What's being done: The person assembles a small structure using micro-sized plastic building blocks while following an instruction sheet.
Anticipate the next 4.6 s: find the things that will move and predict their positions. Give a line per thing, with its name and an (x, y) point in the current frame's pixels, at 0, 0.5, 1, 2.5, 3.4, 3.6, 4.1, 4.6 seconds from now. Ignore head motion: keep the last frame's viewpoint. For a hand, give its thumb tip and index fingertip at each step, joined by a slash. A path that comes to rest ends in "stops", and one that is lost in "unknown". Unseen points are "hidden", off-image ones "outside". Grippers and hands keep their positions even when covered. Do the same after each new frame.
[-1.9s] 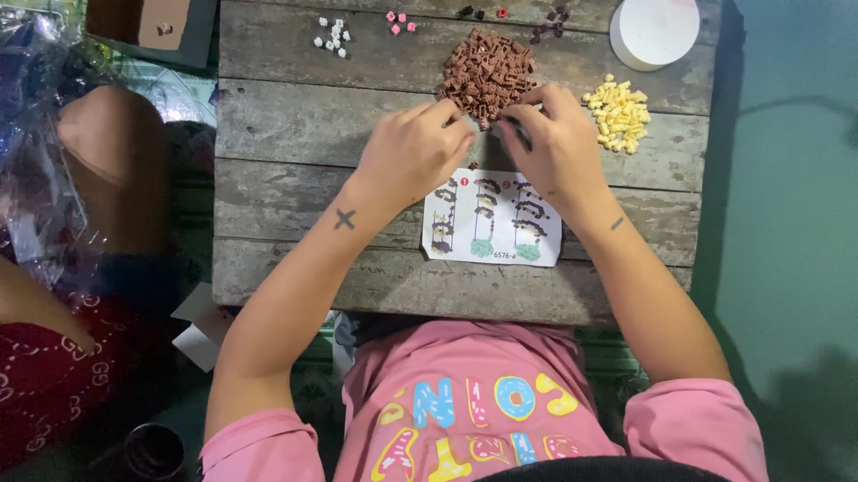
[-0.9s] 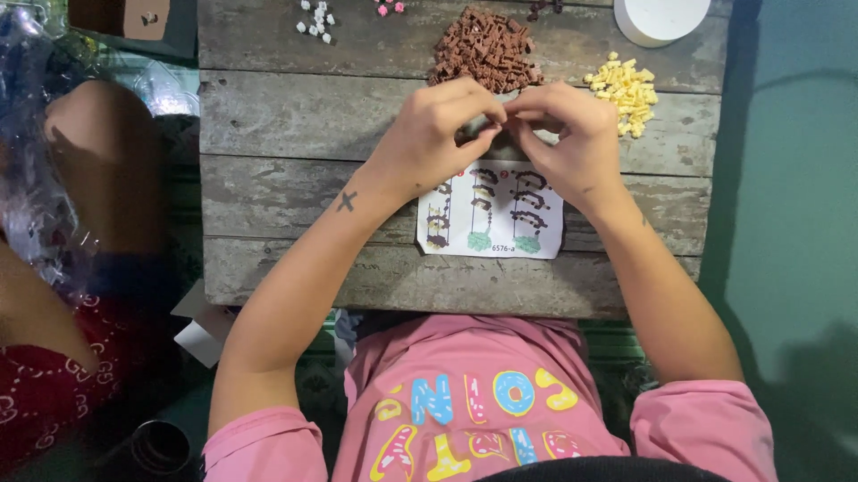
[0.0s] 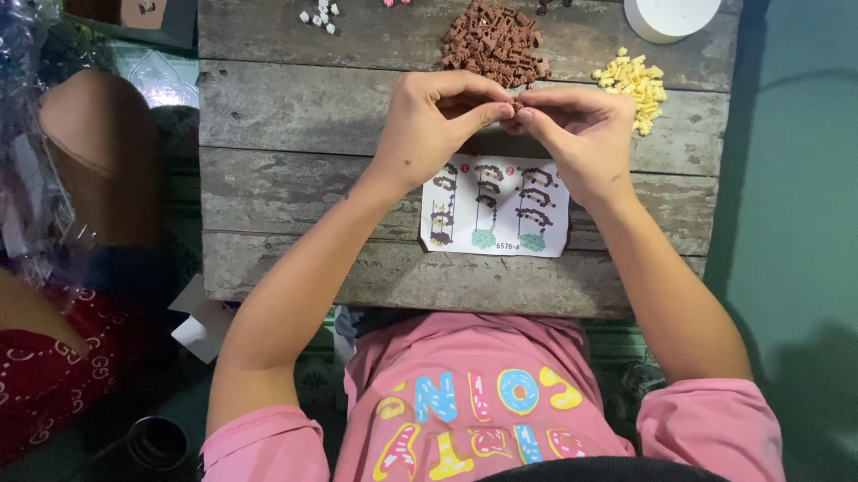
brown micro-block assembly: (516, 107) (515, 107) (513, 107) hidden (483, 124) stops
left hand: (513, 111)/(513, 101) (509, 111)/(514, 100) (507, 112)/(513, 102) (467, 141)/(466, 137) (476, 128)/(473, 122) stops
right hand: (515, 110)/(518, 101) (517, 110)/(519, 102) (514, 111)/(518, 102) (511, 138)/(501, 131) (494, 133)/(491, 132) stops

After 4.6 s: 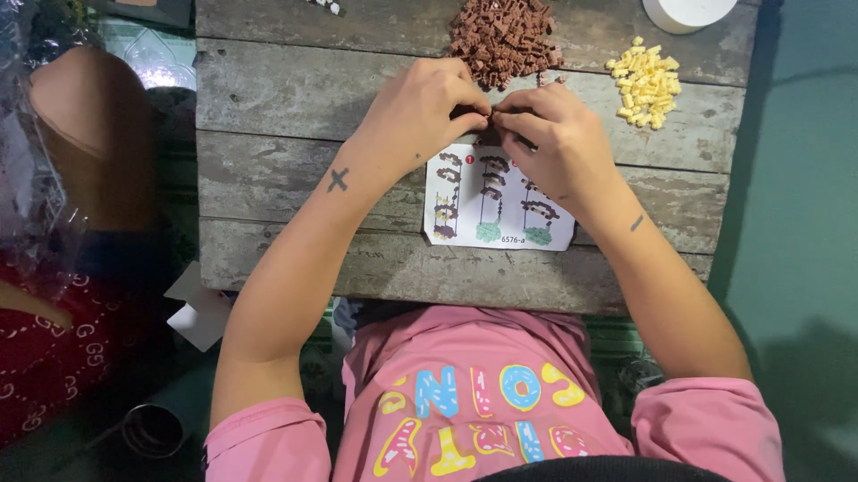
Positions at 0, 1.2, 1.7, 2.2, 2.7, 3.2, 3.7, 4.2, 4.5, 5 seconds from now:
small brown micro-block section: hidden hidden hidden hidden hidden (497, 80) (509, 77) (509, 76) (507, 78) (480, 30)
left hand: (485, 118)/(483, 112) (487, 125)/(487, 119) (464, 58)/(471, 60) (456, 74)/(459, 61) (469, 86)/(460, 73) (484, 78)/(487, 75) (503, 79)/(504, 81) (502, 81)/(502, 85) (501, 83)/(506, 89) (476, 34)/(485, 18)
right hand: (502, 126)/(498, 121) (507, 133)/(507, 128) (511, 122)/(513, 106) (495, 86)/(496, 73) (516, 79)/(515, 70) (518, 81)/(514, 73) (514, 84)/(516, 67) (514, 87)/(517, 66) (507, 85)/(511, 73) (481, 80)/(498, 80)

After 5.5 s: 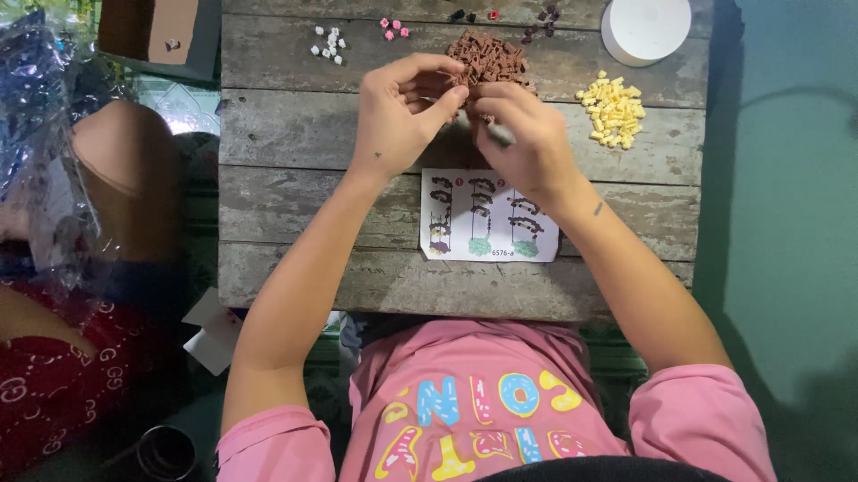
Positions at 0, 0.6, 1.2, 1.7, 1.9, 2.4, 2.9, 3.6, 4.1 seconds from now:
small brown micro-block section: (463, 80) (483, 96) (487, 99) (486, 101) (487, 102) (487, 106) (487, 108) (452, 65) (454, 68)
left hand: (464, 90)/(465, 73) (480, 106)/(479, 89) (482, 108)/(481, 93) (486, 112)/(483, 96) (486, 113)/(483, 99) (487, 117)/(488, 106) (490, 119)/(487, 103) (452, 76)/(452, 58) (450, 76)/(458, 57)
right hand: (477, 118)/(474, 111) (491, 103)/(491, 93) (492, 101)/(487, 91) (487, 103)/(484, 97) (487, 105)/(486, 101) (486, 107)/(489, 104) (492, 109)/(489, 111) (500, 77)/(498, 72) (482, 89)/(485, 75)

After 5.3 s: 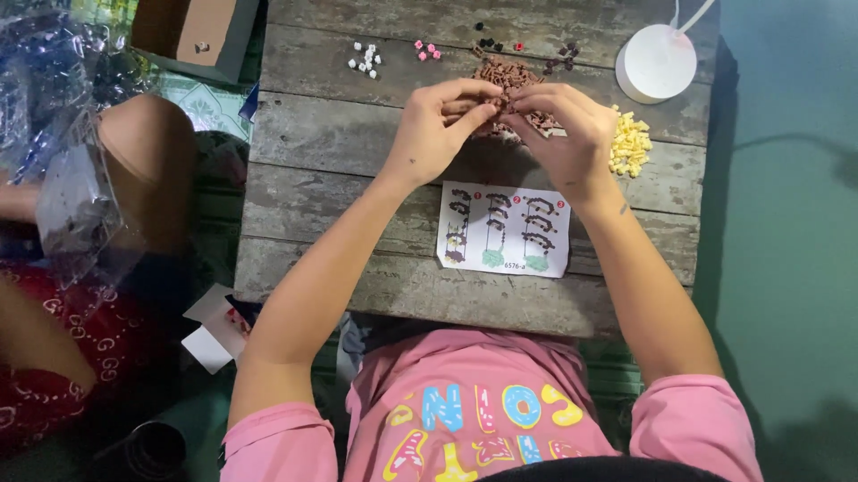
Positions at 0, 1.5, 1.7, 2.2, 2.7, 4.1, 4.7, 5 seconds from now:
small brown micro-block section: (503, 102) (500, 105) (497, 100) (448, 60) (455, 74) (524, 134) stops
left hand: (494, 110)/(502, 93) (498, 113)/(503, 95) (495, 109)/(499, 94) (452, 66)/(447, 58) (463, 78)/(451, 67) (521, 140)/(525, 129) stops
right hand: (498, 114)/(516, 109) (500, 116)/(504, 113) (495, 117)/(500, 109) (477, 50)/(479, 37) (487, 43)/(483, 30) (531, 143)/(535, 129) stops

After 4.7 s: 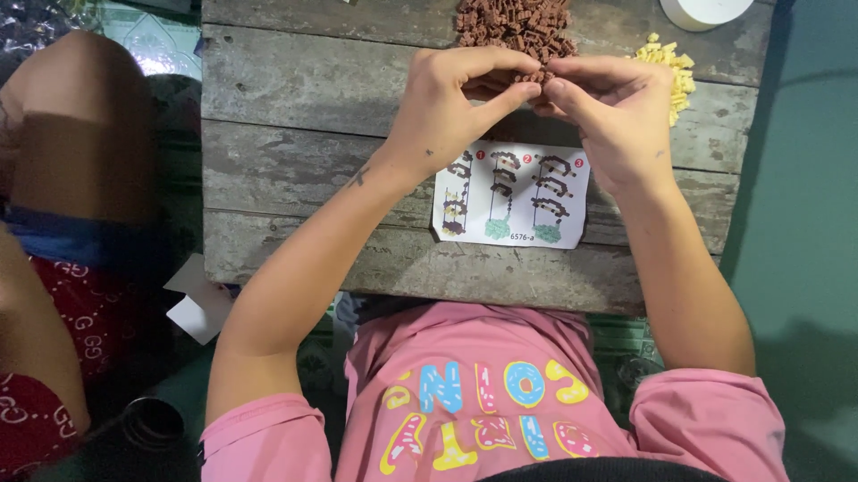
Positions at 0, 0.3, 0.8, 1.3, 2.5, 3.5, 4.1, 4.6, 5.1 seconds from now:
brown micro-block assembly: hidden hidden hidden hidden hidden (491, 128) (525, 98) stops
small brown micro-block section: (538, 78) (537, 76) (536, 79) (535, 82) (540, 79) (565, 67) (540, 84) stops
left hand: (536, 88)/(539, 70) (537, 87)/(538, 68) (537, 89)/(537, 71) (539, 94)/(541, 74) (531, 87)/(535, 71) (476, 125)/(481, 108) (518, 91)/(536, 69) (525, 89)/(539, 69) (526, 93)/(536, 69)
right hand: (544, 83)/(549, 67) (548, 84)/(548, 69) (543, 84)/(549, 70) (541, 85)/(551, 73) (539, 92)/(559, 86) (552, 82)/(561, 47) (535, 101)/(536, 79) (542, 97)/(543, 83) (545, 99)/(542, 81)

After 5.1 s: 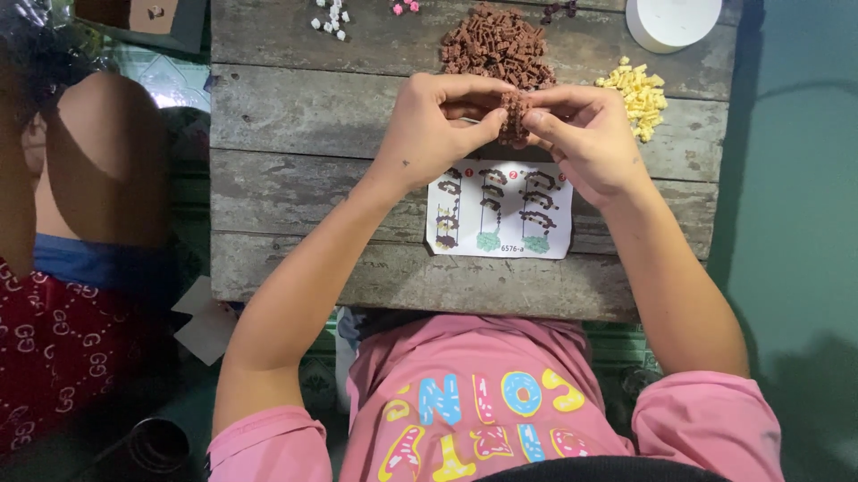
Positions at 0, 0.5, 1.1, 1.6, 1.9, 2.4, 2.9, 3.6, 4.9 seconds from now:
brown micro-block assembly: (513, 116) (512, 118) (514, 109) (507, 107) (510, 108) (513, 106) (510, 106) (508, 104) (475, 108)
left hand: (506, 113)/(515, 92) (508, 116)/(516, 95) (511, 126)/(519, 83) (506, 124)/(515, 83) (507, 124)/(515, 82) (506, 122)/(515, 78) (506, 124)/(513, 82) (505, 114)/(512, 85) (476, 99)/(466, 97)
right hand: (526, 119)/(523, 102) (521, 118)/(521, 105) (518, 113)/(522, 99) (514, 110)/(517, 97) (514, 109)/(518, 94) (524, 106)/(523, 90) (515, 109)/(519, 94) (511, 109)/(516, 100) (515, 115)/(513, 99)

